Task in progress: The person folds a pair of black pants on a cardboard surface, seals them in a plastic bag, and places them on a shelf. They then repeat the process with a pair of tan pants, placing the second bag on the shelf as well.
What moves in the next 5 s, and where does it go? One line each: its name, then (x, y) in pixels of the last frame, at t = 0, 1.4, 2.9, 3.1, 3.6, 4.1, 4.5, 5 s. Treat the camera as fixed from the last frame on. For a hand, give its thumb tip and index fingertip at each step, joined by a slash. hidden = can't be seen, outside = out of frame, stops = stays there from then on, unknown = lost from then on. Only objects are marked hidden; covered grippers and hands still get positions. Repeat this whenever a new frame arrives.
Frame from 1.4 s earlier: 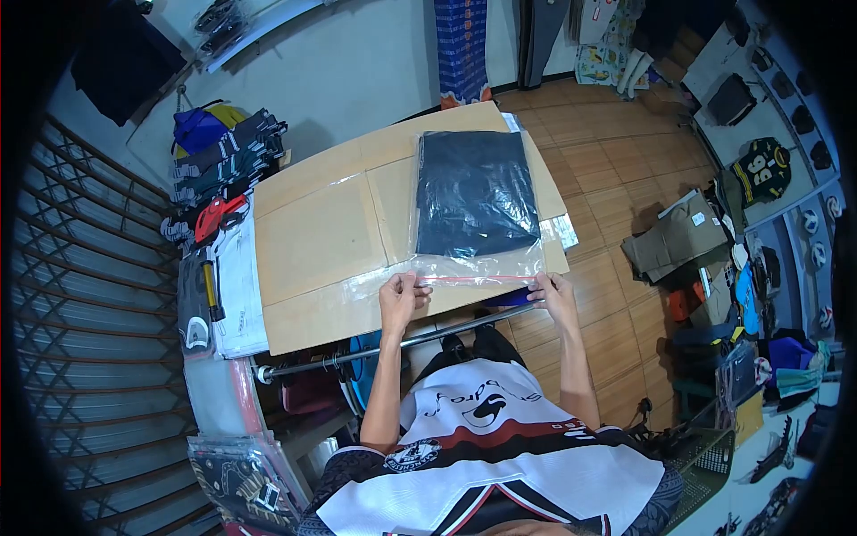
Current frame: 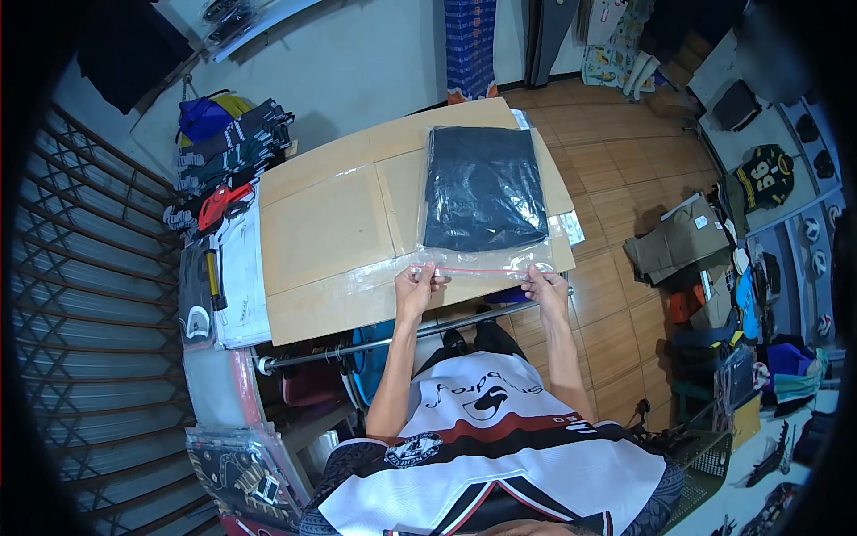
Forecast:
black pants in clear zip bag: (483, 196) (486, 196) (487, 196) (486, 196) (486, 195) (487, 197) (485, 196) (515, 220)
left hand: (432, 260)/(436, 271) (442, 257)/(450, 274) (463, 257)/(465, 277) (466, 255)/(470, 276) (466, 259)/(467, 279) (423, 260)/(424, 275) (406, 242)/(405, 244) (460, 222)/(456, 236)
right hand: (530, 265)/(527, 271) (518, 261)/(512, 272) (502, 262)/(499, 272) (499, 261)/(495, 271) (498, 264)/(496, 271) (546, 266)/(540, 275) (558, 230)/(568, 231) (561, 236)/(558, 226)

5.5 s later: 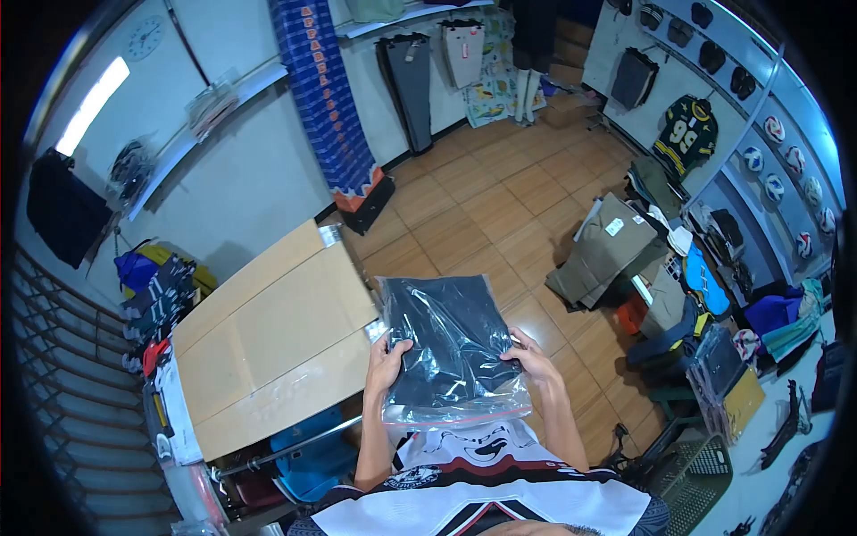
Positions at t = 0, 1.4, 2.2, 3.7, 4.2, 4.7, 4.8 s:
black pants in clear zip bag: (449, 347) (397, 131) (296, 78) (259, 79) stops
left hand: (408, 342)/(410, 336) (373, 133)/(370, 128) (278, 86)/(274, 83) (260, 81)/(256, 78) (321, 186)/(318, 193) (361, 160)/(358, 168) (374, 175)/(372, 184)
right hand: (502, 356)/(497, 333) (424, 118)/(420, 118) (314, 63)/(308, 62) (278, 66)/(278, 60) (328, 120)/(327, 121) (355, 145)/(355, 148) (369, 155)/(369, 157)

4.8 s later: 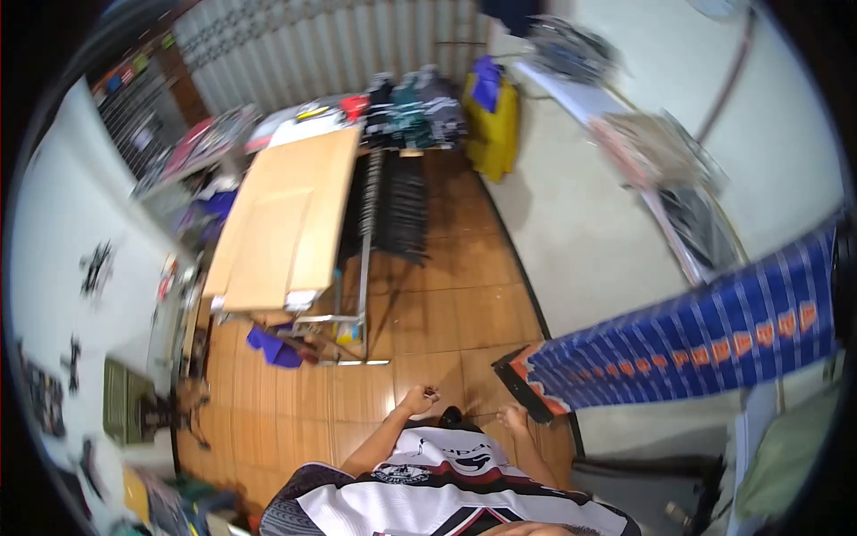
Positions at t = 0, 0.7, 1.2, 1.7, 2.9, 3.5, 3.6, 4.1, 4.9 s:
left hand: (438, 396)/(435, 390) (311, 506)/(311, 505) outside (335, 534)/(337, 527) (246, 482)/(241, 480) (237, 502)/(236, 499) (239, 503)/(239, 500) (221, 470)/(224, 464) (225, 469)/(233, 465)
right hand: (503, 405)/(502, 405) (373, 416)/(373, 419) (304, 439)/(308, 442) (236, 481)/(239, 480) outside outside outside outside outside

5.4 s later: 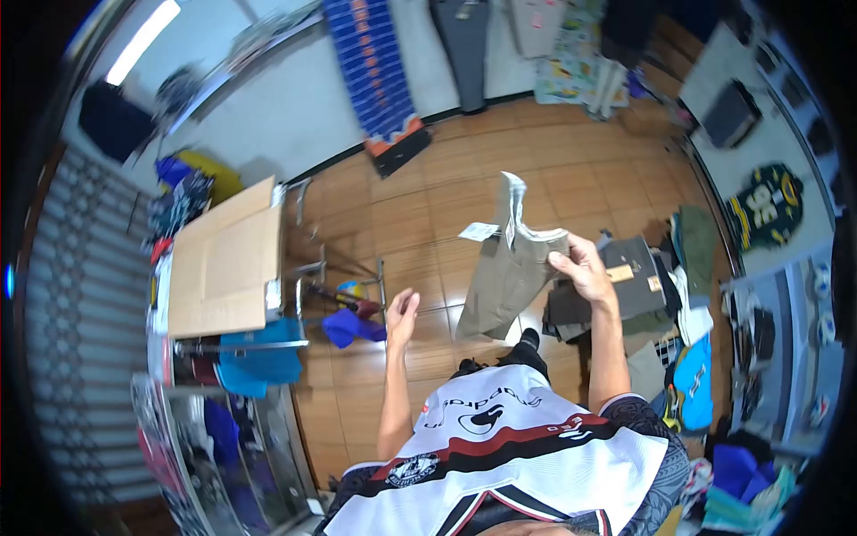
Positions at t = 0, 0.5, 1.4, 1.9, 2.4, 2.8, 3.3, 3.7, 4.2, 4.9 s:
tan pants with tags: (506, 272) (388, 275) (231, 231) (261, 275) (276, 276) (277, 276) (260, 276) (238, 281) (239, 280) (254, 279)
left hand: (416, 296)/(409, 289) (285, 297)/(285, 288) (152, 308)/(148, 302) (189, 328)/(189, 324) (201, 304)/(200, 305) (204, 281)/(209, 284) (180, 277)/(185, 280) (162, 286)/(165, 286) (157, 289)/(159, 291) (155, 289)/(157, 292)
right hand: (549, 257)/(539, 241) (409, 201)/(402, 191) (177, 164)/(178, 161) (205, 228)/(205, 224) (211, 243)/(214, 229) (227, 246)/(234, 235) (231, 259)/(234, 249) (224, 269)/(230, 255) (209, 270)/(214, 255) unknown

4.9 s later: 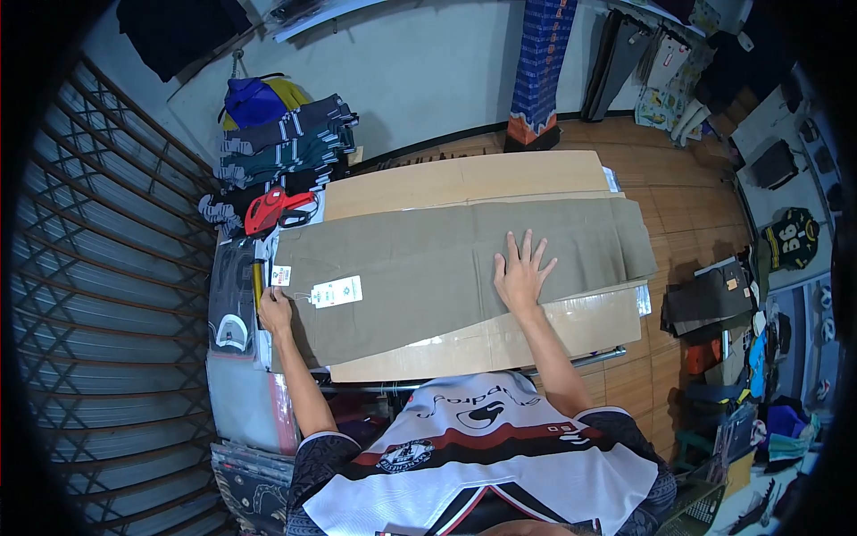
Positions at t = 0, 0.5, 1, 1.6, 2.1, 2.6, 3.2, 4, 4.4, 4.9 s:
tan pants with tags: (450, 272) (453, 267) (450, 271) (455, 266) (440, 273) (355, 337) (353, 291) (373, 279) (382, 282) (452, 283)
cardboard folding board: (478, 261) (478, 261) (478, 261) (476, 266) (469, 266) (443, 262) (454, 254) (475, 256) stops
left hand: (275, 286)/(273, 290) (286, 293)/(269, 288) (308, 296)/(300, 290) (307, 296)/(300, 291) (306, 320)/(297, 314) (288, 339)/(282, 331) (287, 301)/(270, 298) (285, 281)/(278, 284) (289, 282)/(281, 284) (354, 281)/(345, 285)

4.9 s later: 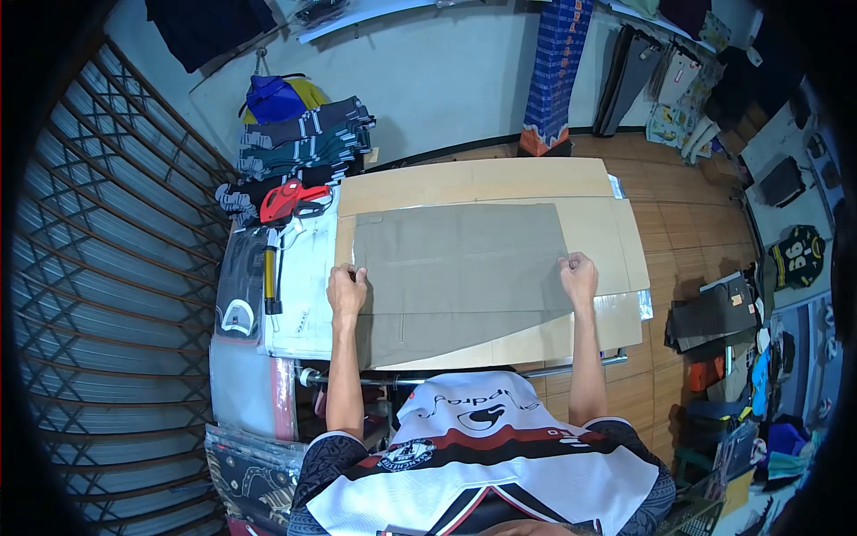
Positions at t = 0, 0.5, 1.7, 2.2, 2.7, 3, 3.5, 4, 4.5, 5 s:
tan pants with tags: (458, 277) (480, 274) (477, 270) (478, 269) (414, 332) (410, 332) (417, 281) (414, 284) (410, 282) (407, 258)
left hand: (363, 271)/(354, 274) (384, 270)/(373, 272) (384, 279)/(372, 273) (381, 281)/(371, 273) (355, 297)/(356, 294) (363, 291)/(360, 288) (370, 281)/(362, 286) (376, 290)/(353, 276) (416, 280)/(368, 264) (449, 245)/(411, 206)
right hand: (562, 259)/(568, 263) (582, 255)/(585, 258) (634, 281)/(653, 278) (676, 280)/(650, 254) (437, 314)/(442, 284) (434, 304)/(437, 266) (517, 290)/(519, 310) (456, 255)/(459, 242) (428, 246)/(433, 223) (486, 293)/(492, 272)

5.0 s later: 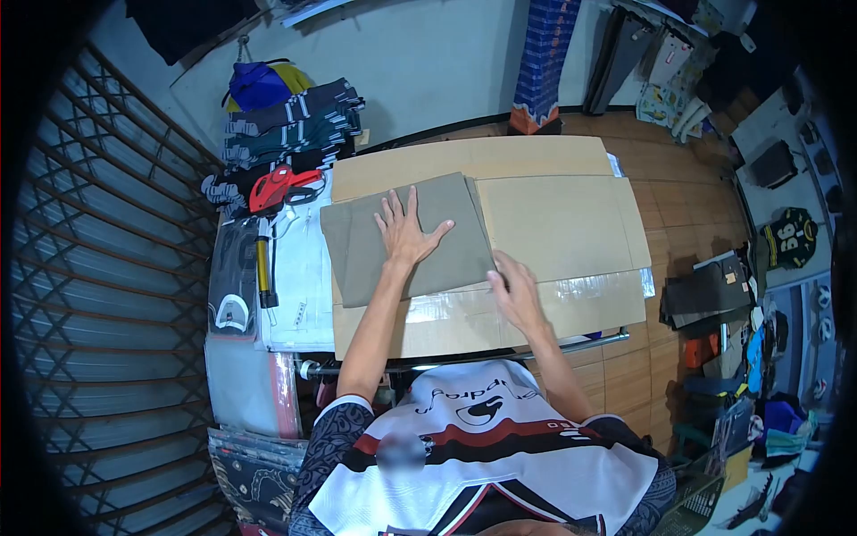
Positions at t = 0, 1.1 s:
tan pants with tags: (407, 241) (389, 252)
left hand: (451, 226)/(410, 187) (304, 339)/(295, 337)
right hand: (493, 275)/(498, 253) (523, 218)/(540, 196)

